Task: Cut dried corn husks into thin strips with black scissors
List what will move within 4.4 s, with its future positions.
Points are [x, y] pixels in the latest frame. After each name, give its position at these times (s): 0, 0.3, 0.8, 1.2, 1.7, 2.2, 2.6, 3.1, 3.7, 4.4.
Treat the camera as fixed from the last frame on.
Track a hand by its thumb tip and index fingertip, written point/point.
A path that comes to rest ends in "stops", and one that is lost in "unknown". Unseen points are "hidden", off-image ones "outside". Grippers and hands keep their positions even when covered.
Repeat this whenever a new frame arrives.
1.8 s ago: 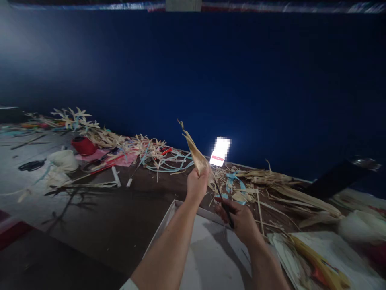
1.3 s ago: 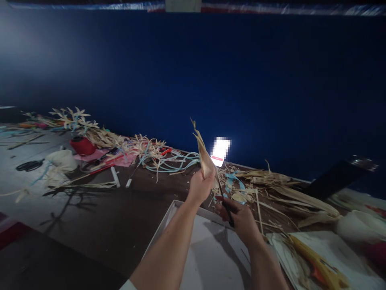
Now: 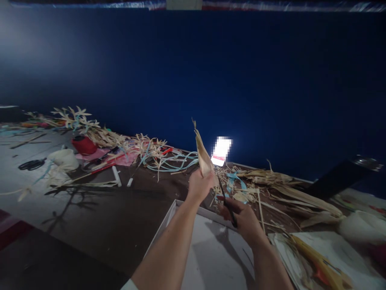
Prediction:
dried corn husk: [203, 155] [211, 157] [220, 164] [220, 164] [221, 166] [222, 167] [221, 168] [222, 169] [225, 169] [212, 157]
black scissors: [226, 201] [227, 202] [231, 200] [229, 203] [230, 203] [230, 203] [230, 203] [232, 206] [236, 204] [230, 203]
left hand: [213, 171]/[212, 174] [217, 175]/[217, 177] [222, 185]/[222, 185] [221, 184]/[220, 185] [219, 187]/[219, 186] [219, 184]/[217, 185] [220, 185]/[218, 186] [219, 185]/[216, 185] [220, 192]/[218, 191] [216, 174]/[214, 176]
right hand: [220, 208]/[217, 198] [221, 207]/[218, 198] [225, 203]/[221, 196] [223, 205]/[219, 197] [224, 206]/[220, 198] [224, 206]/[219, 199] [224, 208]/[220, 201] [225, 209]/[220, 202] [230, 209]/[225, 201] [224, 209]/[220, 198]

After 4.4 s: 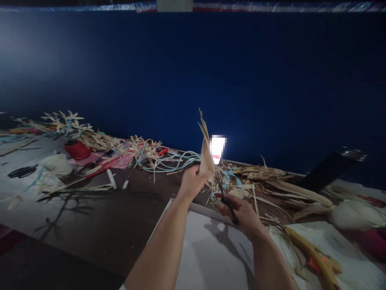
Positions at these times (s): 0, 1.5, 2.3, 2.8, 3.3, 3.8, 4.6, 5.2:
dried corn husk: [206, 155] [199, 155] [202, 155] [202, 156] [206, 159] [202, 161] stops
left hand: [210, 172]/[209, 174] [213, 170]/[211, 172] [213, 173]/[213, 175] [213, 176]/[215, 177] [216, 177]/[216, 179] [210, 169]/[209, 169] [210, 169]/[209, 168] [212, 172]/[212, 173]

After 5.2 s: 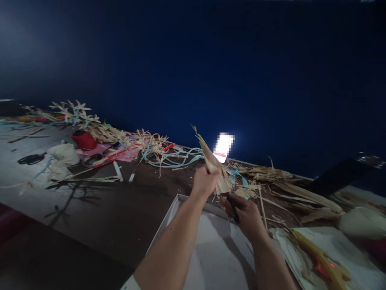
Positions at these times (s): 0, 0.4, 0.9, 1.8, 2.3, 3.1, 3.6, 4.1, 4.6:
dried corn husk: [212, 160] [213, 163] [214, 164] [214, 165] [216, 165] [216, 165] [214, 164] [223, 169] [227, 166]
black scissors: [230, 199] [231, 199] [231, 199] [231, 199] [232, 199] [234, 200] [233, 197] [256, 191] [254, 191]
left hand: [221, 170]/[220, 171] [222, 169]/[221, 170] [221, 170]/[220, 170] [222, 170]/[222, 171] [224, 171]/[223, 172] [224, 170]/[224, 172] [221, 169]/[220, 169] [229, 176]/[228, 176] [233, 175]/[230, 173]
right hand: [222, 201]/[219, 196] [224, 199]/[221, 194] [222, 199]/[226, 208] [223, 199]/[227, 207] [224, 198]/[226, 205] [226, 198]/[230, 209] [226, 198]/[226, 197] [241, 191]/[245, 182] [241, 192]/[243, 184]

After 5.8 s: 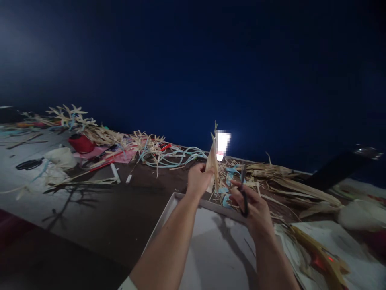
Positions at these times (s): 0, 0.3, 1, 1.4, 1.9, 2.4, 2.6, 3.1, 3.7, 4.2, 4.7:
dried corn husk: [213, 159] [212, 153] [221, 150] [221, 150] [220, 150] [218, 149] [218, 149] [218, 148] [213, 151] [223, 161] [230, 161]
black scissors: [243, 188] [227, 199] [230, 200] [229, 200] [229, 197] [228, 196] [229, 196] [230, 194] [242, 189] [236, 189] [252, 187]
left hand: [213, 169]/[213, 170] [209, 165]/[209, 167] [212, 166]/[212, 166] [213, 166]/[212, 165] [212, 166]/[212, 167] [212, 165]/[212, 166] [211, 165]/[212, 167] [210, 164]/[211, 169] [210, 165]/[210, 168] [222, 176]/[222, 175] [227, 181]/[226, 182]
right hand: [233, 191]/[233, 181] [222, 201]/[221, 188] [221, 201]/[221, 191] [222, 201]/[220, 191] [222, 202]/[220, 193] [222, 203]/[219, 194] [222, 203]/[219, 194] [222, 203]/[220, 195] [231, 194]/[230, 187] [224, 190]/[229, 181] [236, 186]/[243, 179]

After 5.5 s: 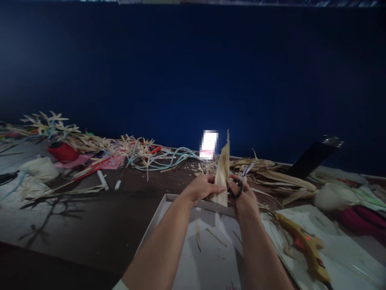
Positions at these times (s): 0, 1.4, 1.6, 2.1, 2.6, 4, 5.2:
dried corn husk: [223, 172] [192, 159] [191, 159] [191, 159] [192, 160] [228, 170] [206, 147]
black scissors: [240, 182] [217, 187] [218, 187] [217, 185] [218, 186] [241, 182] [215, 193]
left hand: [227, 189]/[226, 186] [203, 163]/[201, 164] [202, 162]/[201, 164] [203, 162]/[201, 164] [203, 162]/[201, 164] [219, 182]/[219, 183] [200, 166]/[199, 170]
right hand: [230, 180]/[230, 175] [209, 190]/[207, 183] [210, 190]/[208, 182] [211, 190]/[209, 182] [211, 188]/[209, 183] [229, 182]/[230, 176] [207, 197]/[205, 189]

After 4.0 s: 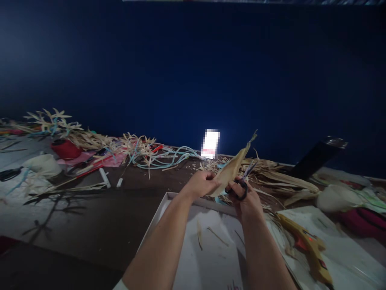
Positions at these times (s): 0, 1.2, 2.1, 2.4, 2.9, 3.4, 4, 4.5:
dried corn husk: [230, 170] [209, 146] [210, 152] [210, 152] [212, 155] [214, 154] [215, 156] [216, 157]
black scissors: [243, 182] [217, 192] [219, 191] [221, 191] [223, 193] stops
left hand: [221, 181]/[221, 183] [202, 165]/[201, 169] [209, 171]/[209, 169] [208, 170]/[208, 170] [207, 172]/[207, 171] [208, 173]/[208, 170] stops
right hand: [231, 181]/[232, 176] [209, 196]/[207, 188] [212, 194]/[210, 189] [214, 193]/[210, 189] [215, 196]/[211, 193] stops

